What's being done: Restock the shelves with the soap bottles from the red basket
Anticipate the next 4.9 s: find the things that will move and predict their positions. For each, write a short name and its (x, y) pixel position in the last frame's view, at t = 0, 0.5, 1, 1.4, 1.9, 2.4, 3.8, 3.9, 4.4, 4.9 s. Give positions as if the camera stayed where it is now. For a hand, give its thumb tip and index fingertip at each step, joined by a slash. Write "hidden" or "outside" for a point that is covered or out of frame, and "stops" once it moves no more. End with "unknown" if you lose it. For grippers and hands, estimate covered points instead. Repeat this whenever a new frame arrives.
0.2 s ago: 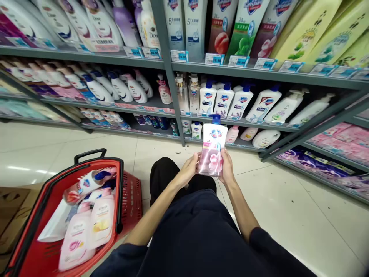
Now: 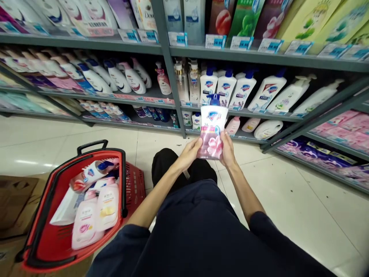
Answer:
Safeguard pump bottle with pink flower label: (212, 130) (219, 134) (219, 139) (215, 153) (203, 172) (194, 166) (166, 126) (165, 121) (187, 123) (236, 86)
left hand: (205, 137)/(210, 136) (213, 141)/(217, 141) (214, 143)/(217, 142) (208, 155)/(213, 154) (197, 171)/(201, 171) (185, 167)/(192, 166) (149, 121)/(160, 118) (151, 115)/(162, 112) (179, 118)/(186, 112) (234, 76)/(235, 79)
right hand: (221, 129)/(216, 127) (228, 136)/(223, 130) (230, 138)/(223, 134) (221, 149)/(216, 148) (204, 167)/(204, 164) (192, 161)/(193, 158) (163, 115)/(166, 113) (163, 112)/(165, 109) (191, 118)/(188, 108) (243, 83)/(240, 75)

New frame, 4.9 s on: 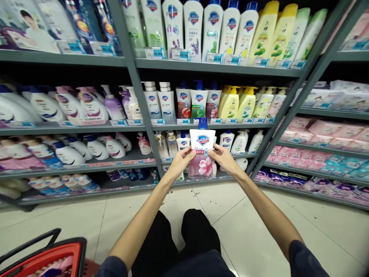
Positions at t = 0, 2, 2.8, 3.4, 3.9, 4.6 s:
Safeguard pump bottle with pink flower label: (202, 152) (215, 104) stops
left hand: (199, 150)/(200, 146) (215, 107)/(210, 98) (210, 119)/(208, 108) (211, 119)/(211, 118) stops
right hand: (206, 152)/(202, 144) (216, 105)/(220, 96) (220, 109)/(217, 104) (224, 115)/(222, 115) (222, 119)/(221, 120) (221, 118)/(220, 121)

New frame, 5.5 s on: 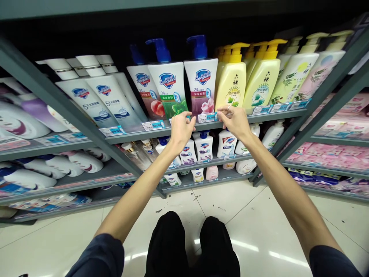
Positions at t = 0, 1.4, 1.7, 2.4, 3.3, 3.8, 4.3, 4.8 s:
Safeguard pump bottle with red peach label: hidden outside outside (56, 240) (100, 226) outside (20, 87) (109, 80)
left hand: (196, 116)/(196, 113) outside outside outside/(72, 249) outside/(88, 167) unknown
right hand: (216, 111)/(216, 110) outside/(204, 267) outside unknown

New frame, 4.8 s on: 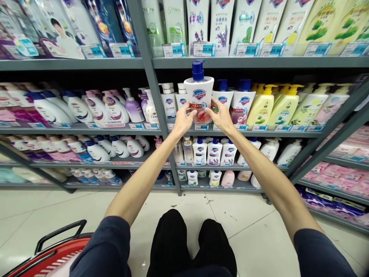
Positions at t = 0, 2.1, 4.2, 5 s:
left hand: (200, 109)/(199, 103) (203, 114)/(200, 112) (196, 127)/(194, 116) (194, 125)/(195, 126)
right hand: (203, 107)/(205, 95) (201, 113)/(207, 106) (210, 122)/(207, 120) (208, 124)/(208, 126)

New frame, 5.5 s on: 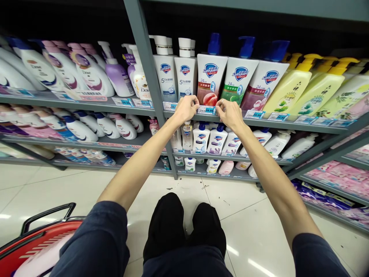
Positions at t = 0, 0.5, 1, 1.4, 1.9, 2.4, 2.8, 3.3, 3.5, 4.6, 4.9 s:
pink pump bottle with lemon label: (42, 260) (42, 260) (42, 260) (42, 260) (42, 260) (40, 260) (47, 251) (107, 225) (143, 210) (201, 160) (189, 182)
left hand: (198, 106)/(200, 108) (198, 107)/(199, 108) (198, 108)/(201, 108) (199, 106)/(198, 106) outside (68, 258)/(63, 237) (60, 252)/(48, 243) unknown
right hand: (216, 106)/(214, 109) (216, 105)/(214, 108) (216, 106)/(215, 108) (216, 106)/(217, 105) (211, 226)/(214, 222) (195, 236)/(200, 230) (199, 238)/(201, 234) (147, 231)/(145, 212) (154, 232)/(151, 203) (211, 182)/(202, 157) (196, 194)/(191, 172)

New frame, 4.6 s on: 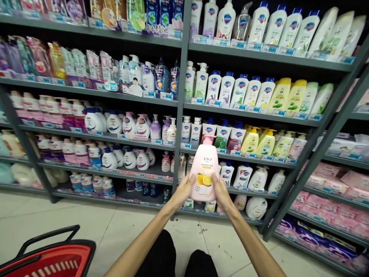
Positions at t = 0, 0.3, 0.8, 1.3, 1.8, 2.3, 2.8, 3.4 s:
pink pump bottle with lemon label: (205, 172) (197, 188) (182, 186) (176, 206) (209, 236) (304, 272) (260, 200) (259, 211)
left hand: (198, 174)/(201, 171) (188, 188)/(193, 185) (166, 189)/(177, 187) (166, 209)/(177, 211) (201, 237)/(205, 239) (289, 260)/(289, 272) (253, 200)/(251, 204) (258, 213)/(256, 214)
right hand: (211, 173)/(205, 169) (203, 188)/(198, 182) (190, 182)/(181, 182) (188, 207)/(180, 203) (214, 242)/(211, 238) outside/(299, 276) (266, 203)/(261, 206) (265, 216)/(261, 218)

